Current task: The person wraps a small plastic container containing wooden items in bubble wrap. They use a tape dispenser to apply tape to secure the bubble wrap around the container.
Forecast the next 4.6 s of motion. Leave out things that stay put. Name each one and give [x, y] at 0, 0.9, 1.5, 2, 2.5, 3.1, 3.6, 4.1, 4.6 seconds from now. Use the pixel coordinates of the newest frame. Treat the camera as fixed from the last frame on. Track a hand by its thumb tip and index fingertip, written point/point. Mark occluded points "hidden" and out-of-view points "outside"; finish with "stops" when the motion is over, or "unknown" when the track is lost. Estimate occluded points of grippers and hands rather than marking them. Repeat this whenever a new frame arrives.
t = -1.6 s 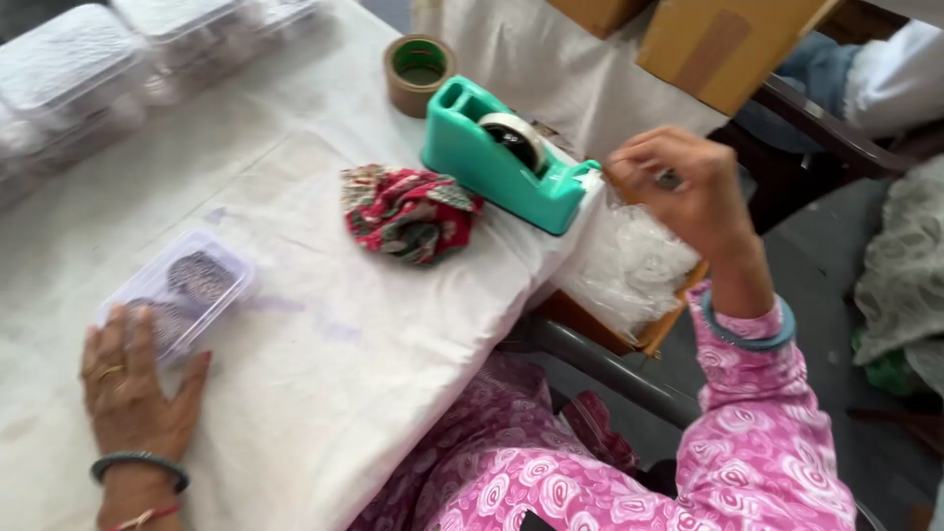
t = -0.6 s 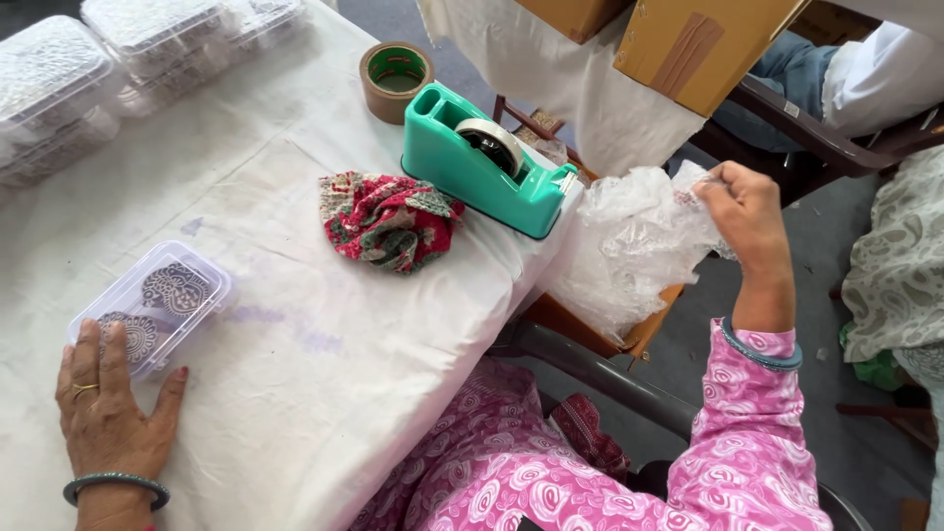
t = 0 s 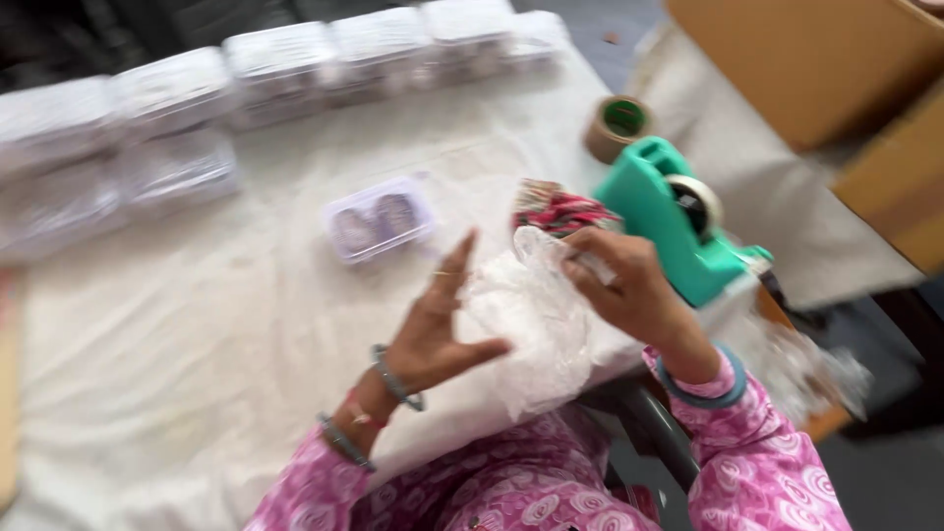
bubble wrap sheet: [531, 317] [432, 278] [481, 293] [520, 299] [676, 310] [728, 364] [718, 371] [722, 360] [722, 360]
crumpled bubble wrap scrap: [494, 295] [379, 255] [344, 266] [293, 303] [313, 303] [314, 309] [324, 297] [353, 279] [328, 260]
left hand: [507, 343]/[462, 230] [362, 260]/[378, 250] [318, 267]/[327, 260] [254, 272]/[264, 276] [272, 275]/[290, 278] [262, 288]/[280, 291] [287, 282]/[299, 290] [307, 256]/[329, 257] [278, 261]/[299, 266]
right hand: [573, 265]/[575, 255] [499, 288]/[478, 273] [566, 307]/[557, 296] [569, 324]/[579, 279] [682, 330]/[707, 306] [732, 356]/[749, 328] [726, 348]/[726, 348] [748, 283]/[744, 293] [378, 262]/[371, 242]

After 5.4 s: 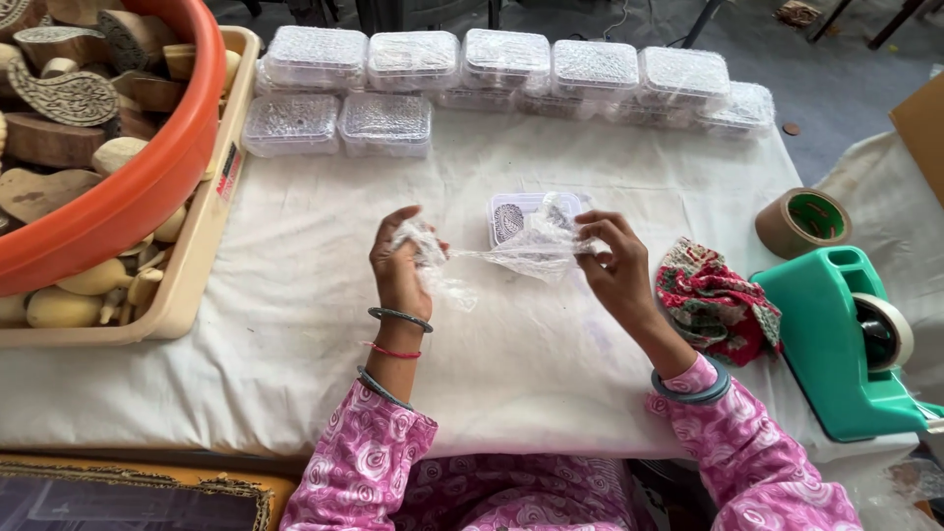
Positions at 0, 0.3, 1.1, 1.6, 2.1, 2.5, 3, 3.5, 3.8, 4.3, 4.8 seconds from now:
bubble wrap sheet: [870, 487] [870, 487] [877, 530] outside [685, 294] [525, 258] [538, 269] [564, 248] [549, 251] [542, 280] [556, 272]
crumpled bubble wrap scrap: [487, 251] [542, 303] outside hidden hidden hidden hidden hidden hidden hidden hidden
left hand: [419, 237]/[416, 208] [563, 301]/[553, 248] [519, 246]/[508, 223] [549, 293]/[548, 250] [566, 291]/[562, 236] [460, 213]/[474, 208] [471, 220]/[475, 212] [469, 233]/[481, 226] [462, 221]/[472, 235] [454, 218]/[438, 211] [530, 234]/[535, 198]
right hand: [577, 250]/[578, 236] [550, 346]/[566, 284] outside outside [649, 227]/[655, 223] [533, 255]/[544, 187] [554, 225]/[550, 216] [648, 163]/[637, 180] [635, 187]/[660, 174] [549, 228]/[557, 194] [518, 246]/[508, 185]

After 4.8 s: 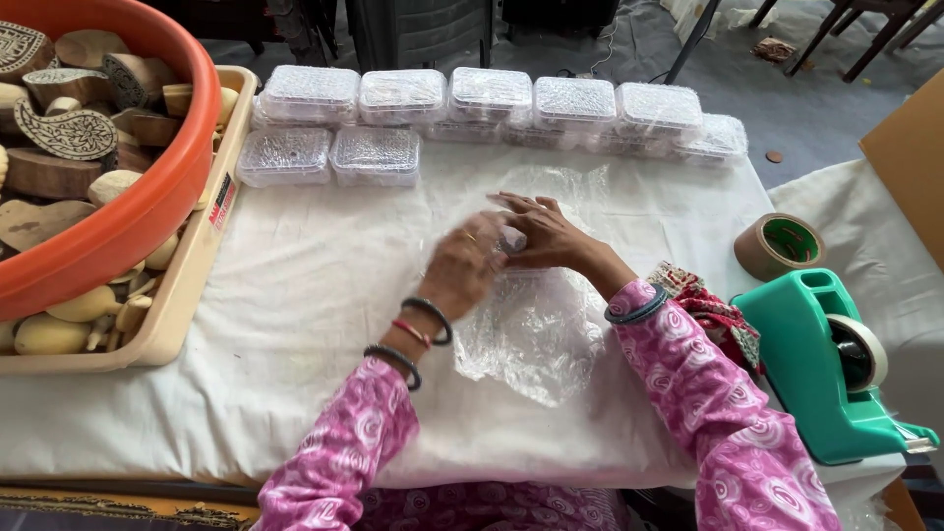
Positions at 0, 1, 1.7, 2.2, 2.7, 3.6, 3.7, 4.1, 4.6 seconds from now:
clear plastic container with wooden blocks: [512, 240] [512, 240] [518, 247] [521, 247] [532, 250] stops
bubble wrap sheet: [531, 295] [519, 285] [517, 264] [520, 266] [522, 265] [528, 262] [530, 261] [540, 262] [540, 256]
left hand: [506, 258]/[509, 224] [543, 287]/[544, 243] [497, 293]/[479, 205] [466, 216]/[465, 233] [497, 240]/[483, 189] [489, 235]/[495, 202] [496, 258]/[491, 194] [496, 249]/[506, 215] [468, 203]/[475, 210]
right hand: [494, 270]/[485, 211] [524, 284]/[518, 211] [543, 291]/[553, 204] [584, 214]/[589, 237] [595, 255]/[602, 201] [563, 300]/[570, 210] [580, 297]/[580, 208] [600, 283]/[592, 213] [624, 223]/[620, 215]

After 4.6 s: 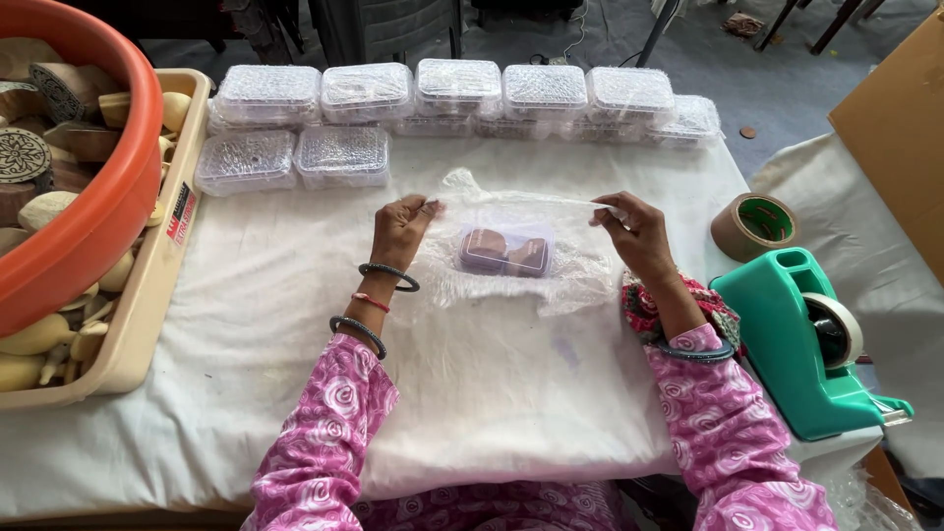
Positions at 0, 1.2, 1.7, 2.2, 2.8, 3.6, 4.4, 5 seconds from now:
left hand: [437, 200]/[444, 207] [422, 197]/[430, 192] [421, 200]/[411, 232] [471, 218]/[445, 194] [454, 228]/[434, 182] [468, 198]/[464, 177] [463, 205]/[472, 202] [464, 245]/[481, 232]
right hand: [597, 212]/[593, 204] [588, 222]/[583, 204] [591, 222]/[593, 228] [568, 236]/[581, 227] [547, 241]/[569, 188] [565, 212]/[566, 207] [564, 231]/[561, 225] [575, 246]/[551, 244]

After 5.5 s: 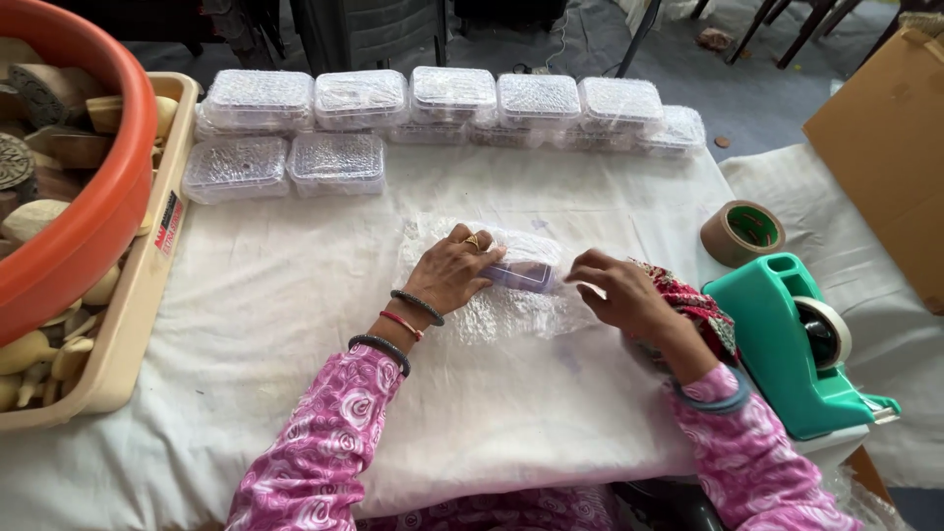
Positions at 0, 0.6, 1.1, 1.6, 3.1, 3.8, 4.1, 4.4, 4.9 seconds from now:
left hand: [486, 286]/[500, 248] [491, 283]/[496, 258] [484, 254]/[495, 230] [495, 251]/[490, 273] [510, 264]/[505, 232] [510, 265]/[505, 232] [511, 265]/[504, 234] [503, 264]/[504, 233] [510, 268]/[506, 235]
right hand: [580, 288]/[567, 282] [507, 270]/[497, 231] [506, 287]/[497, 243] [505, 317]/[503, 302] [528, 224]/[523, 225] [586, 268]/[583, 236] [573, 315]/[580, 288] [510, 304]/[508, 271] [551, 258]/[555, 248]

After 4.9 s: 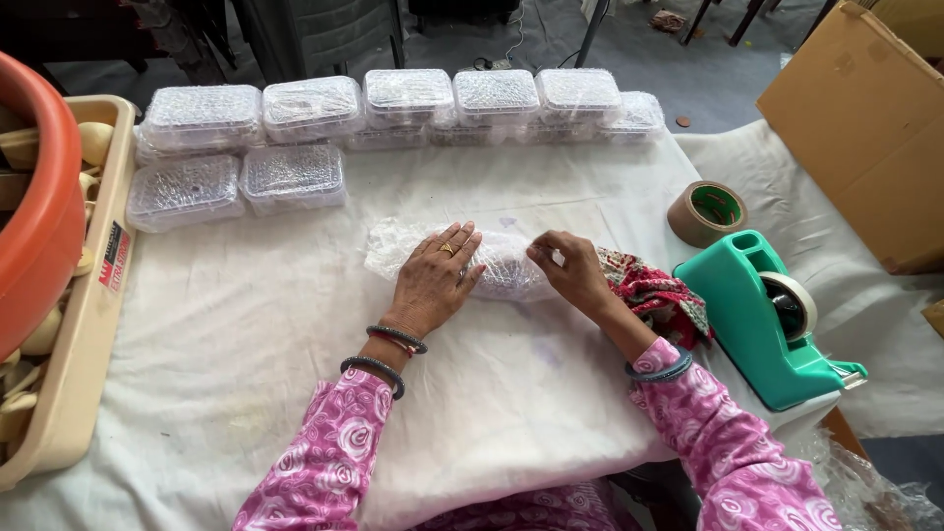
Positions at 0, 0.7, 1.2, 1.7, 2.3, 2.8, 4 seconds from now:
clear plastic container with wooden blocks: [497, 270] [497, 270] [457, 250] [490, 261] [493, 241] stops
bubble wrap sheet: [494, 265] [474, 257] [462, 252] [477, 261] [472, 259] [475, 257] [473, 265]
left hand: [485, 268]/[478, 234] [473, 272]/[476, 238] [401, 278]/[378, 230] [487, 260]/[474, 221] [478, 293]/[439, 226] [476, 281]/[434, 229] [441, 250]/[462, 241]
right hand: [525, 254]/[528, 244] [464, 262]/[469, 219] [458, 280]/[481, 220] [470, 287]/[488, 221] [493, 302]/[511, 211] [490, 287]/[505, 205] [496, 239]/[490, 227]

